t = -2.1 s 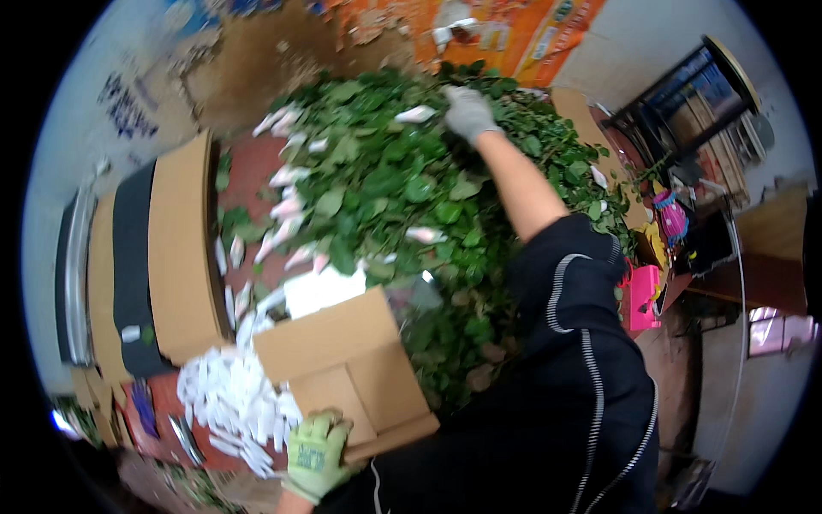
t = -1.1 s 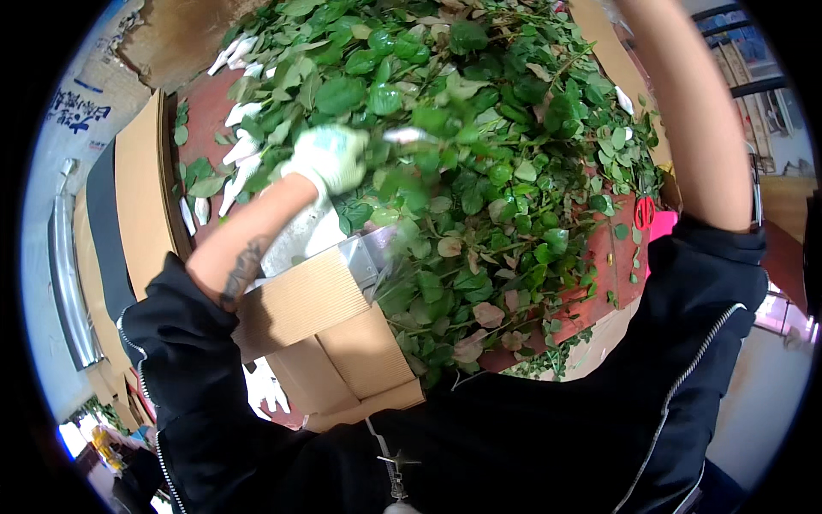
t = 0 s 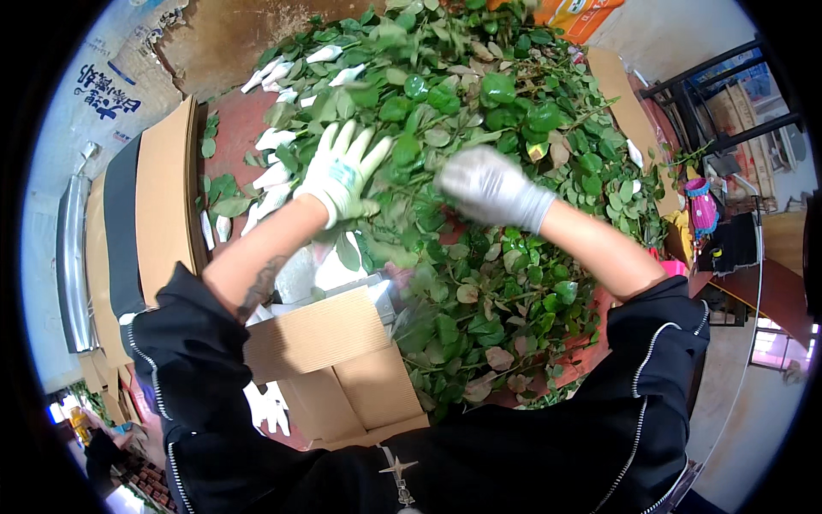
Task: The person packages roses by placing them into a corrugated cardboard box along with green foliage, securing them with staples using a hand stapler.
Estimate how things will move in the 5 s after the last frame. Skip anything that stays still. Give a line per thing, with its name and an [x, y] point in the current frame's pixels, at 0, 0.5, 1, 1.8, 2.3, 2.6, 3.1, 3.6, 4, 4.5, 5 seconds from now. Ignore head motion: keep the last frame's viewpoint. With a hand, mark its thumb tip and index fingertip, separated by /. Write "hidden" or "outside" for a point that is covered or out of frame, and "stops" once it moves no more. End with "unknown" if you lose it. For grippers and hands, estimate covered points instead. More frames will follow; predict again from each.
large heap of leafy roses: [392, 103] [428, 101] [397, 52] [402, 51] [404, 43] [401, 32] [381, 39] [386, 48] [380, 91] [396, 89] [366, 115]
leafy rose with white sleeve: hidden hidden hidden [541, 148] [751, 158] [439, 125] [431, 124] hidden hidden hidden hidden
small bunch of netted roses: hidden hidden hidden hidden hidden hidden [449, 118] [485, 107] [519, 79] [565, 32] [421, 87]
bare green stem: hidden hidden hidden [469, 182] [469, 182] [469, 182] [494, 183] [515, 184] [541, 156] [573, 128] [479, 190]
left hand: [373, 199]/[390, 133] [369, 143]/[371, 108] [305, 53]/[298, 44] [288, 52]/[277, 45] [304, 58]/[311, 47] [308, 34]/[310, 19] [291, 44]/[304, 32] [297, 70]/[287, 66] [395, 158]/[347, 92] [362, 164]/[383, 127] [296, 160]/[297, 115]
right hand: [462, 188]/[455, 180] [477, 258]/[462, 247] [479, 171]/[454, 155] [552, 161]/[549, 156] [727, 171]/[732, 159] [432, 146]/[418, 110] [413, 132]/[410, 113] [499, 122]/[486, 104] [525, 87]/[529, 64] [578, 60]/[588, 53] [493, 97]/[460, 60]

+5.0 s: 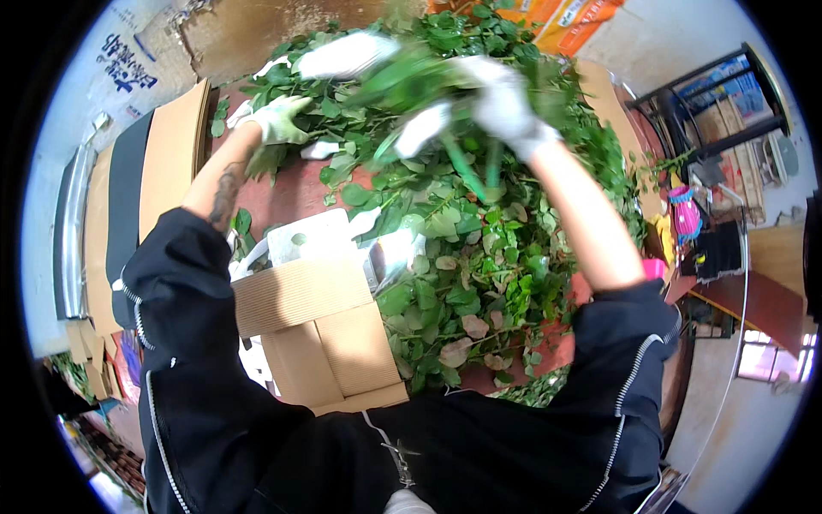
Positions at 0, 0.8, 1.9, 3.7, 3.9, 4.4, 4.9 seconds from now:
large heap of leafy roses: [372, 109] [383, 108] [383, 108] [422, 93] [431, 94] [467, 96] [448, 87]
bare green stem: [465, 167] [442, 146] [659, 478] [659, 457] [635, 460] hidden hidden
leafy rose with netted bud: hidden hidden hidden [527, 191] [527, 191] [519, 185] [660, 124]
pink rose with net sleeve: hidden hidden hidden [532, 200] [532, 200] [524, 194] [678, 128]
left hand: [305, 142]/[310, 103] [278, 186]/[292, 169] [306, 164]/[309, 153] [401, 138]/[405, 141] [414, 124]/[410, 135] [382, 130]/[384, 147] [368, 134]/[365, 144]
right hand: [484, 96]/[458, 63] [462, 143]/[463, 139] [721, 338]/[725, 331] [635, 465]/[633, 466] [646, 392]/[653, 388] [512, 178]/[504, 167] [664, 122]/[675, 118]

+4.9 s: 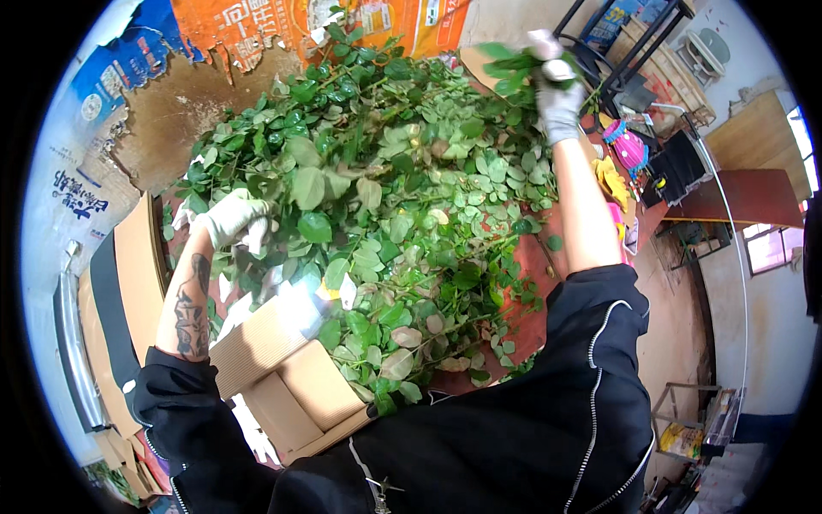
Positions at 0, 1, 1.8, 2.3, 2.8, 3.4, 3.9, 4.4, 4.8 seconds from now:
large heap of leafy roses: [308, 141] [254, 172] stops
leafy rose with netted bud: [524, 71] hidden [329, 399] [327, 415] [318, 402] [338, 398] [314, 381] stops
pink rose with net sleeve: [537, 64] hidden [341, 389] [343, 413] [332, 403] [298, 357] [348, 400] [350, 392] [354, 391]
left hand: [269, 207]/[270, 216] [306, 470]/[303, 439] [292, 432]/[273, 406] [289, 430]/[281, 405] [286, 416]/[285, 400] [296, 427]/[288, 411] [278, 445]/[261, 416] [301, 433]/[266, 400] [297, 433]/[265, 399]

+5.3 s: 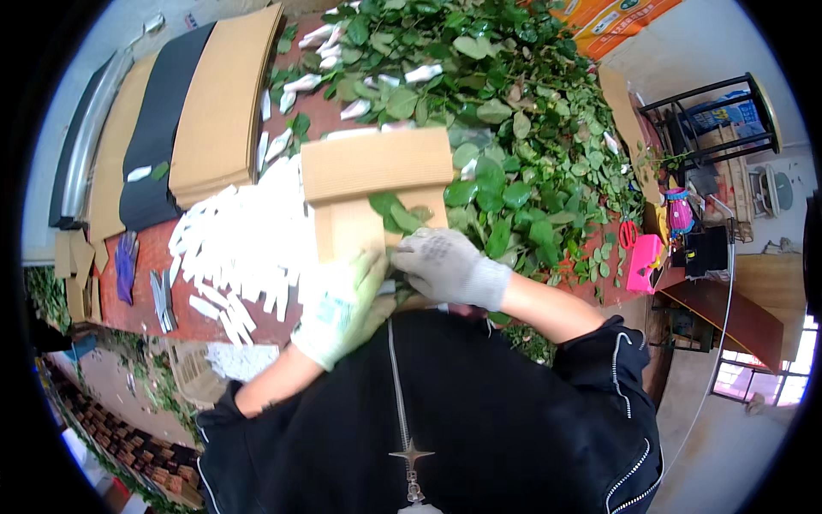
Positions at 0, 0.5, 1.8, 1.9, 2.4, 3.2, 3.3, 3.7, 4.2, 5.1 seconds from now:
long leafy rose with netted bud: [469, 71] [465, 83] [425, 226] [424, 231] [487, 173] [666, 45] [527, 50] hidden hidden hidden
pink rose with net sleeve: hidden hidden hidden hidden hidden [465, 80] [465, 80] [460, 85] [530, 85] [520, 133]
left hand: [383, 305]/[384, 265] [383, 308]/[380, 279] [387, 304]/[377, 288] [375, 300]/[373, 278] [377, 300]/[374, 272] [381, 307]/[372, 281] [382, 309]/[370, 283] [389, 317]/[375, 289] [388, 312]/[372, 286] [392, 306]/[373, 283]
right hand: [404, 269]/[402, 261] [458, 112]/[451, 107] [485, 231]/[470, 224] [472, 235]/[460, 223] [555, 183]/[558, 184] [660, 75]/[662, 66] [583, 90]/[565, 70] [452, 128]/[443, 86] [525, 91]/[513, 80] [518, 160]/[497, 134]

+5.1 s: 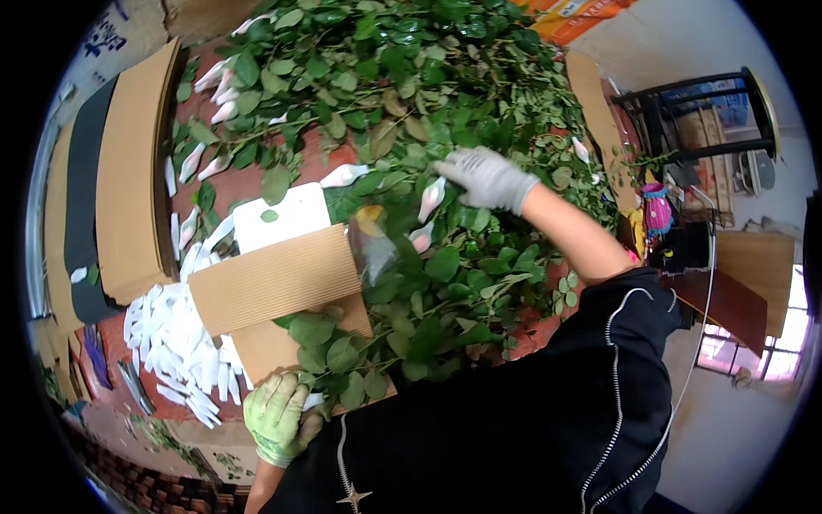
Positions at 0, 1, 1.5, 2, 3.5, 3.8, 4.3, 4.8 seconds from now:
pink rose with net sleeve: [462, 173] [449, 170] [643, 111] [726, 122] hidden hidden hidden hidden
long-stemmed rose with white net: hidden hidden hidden hidden outside [748, 169] [683, 298] [351, 341]
left hand: [326, 412]/[304, 388] [326, 412]/[307, 388] [303, 404]/[297, 383] [310, 403]/[301, 383] [310, 398]/[300, 386] stops
right hand: [464, 197]/[437, 166] [442, 167]/[435, 154] [637, 111]/[643, 92] [697, 132]/[701, 115] [556, 7]/outside [783, 197]/[786, 194] [655, 304]/[676, 315] [348, 335]/[331, 316]

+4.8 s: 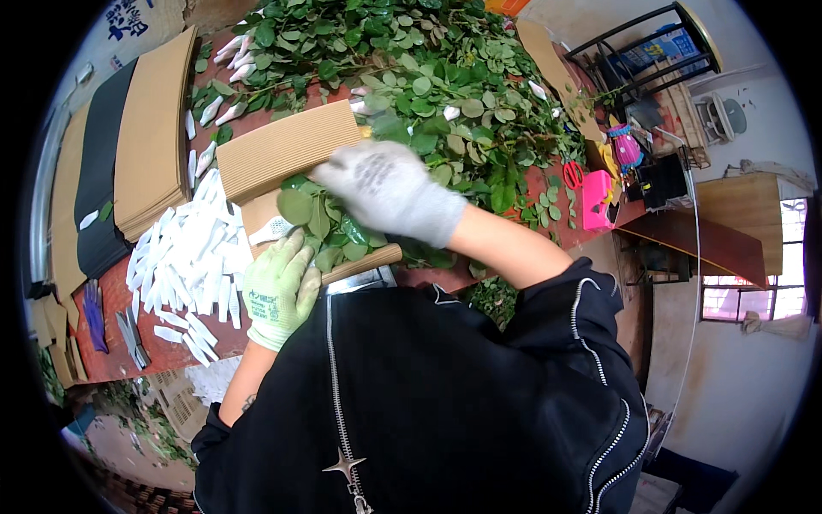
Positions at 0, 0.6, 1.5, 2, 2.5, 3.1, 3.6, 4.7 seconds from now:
large heap of leafy roses: [353, 36] [353, 36] [353, 36] [353, 36] [353, 36] [331, 22] [331, 17] [331, 2]
long-stemmed rose with white net: [353, 206] [369, 192] [431, 43] hidden hidden hidden hidden hidden
pink rose with net sleeve: [285, 100] [285, 100] [285, 100] [280, 100] outside hidden hidden hidden
left hand: [311, 272]/[306, 248] [309, 273]/[304, 252] [316, 274]/[309, 254] [321, 281]/[310, 262] [314, 274]/[308, 256] [320, 285]/[314, 270] stops
right hand: [351, 195]/[336, 183] [363, 187]/[338, 179] [440, 46]/[417, 28] [292, 91]/[287, 90] outside [339, 49]/[330, 44] [348, 17]/[339, 11] outside

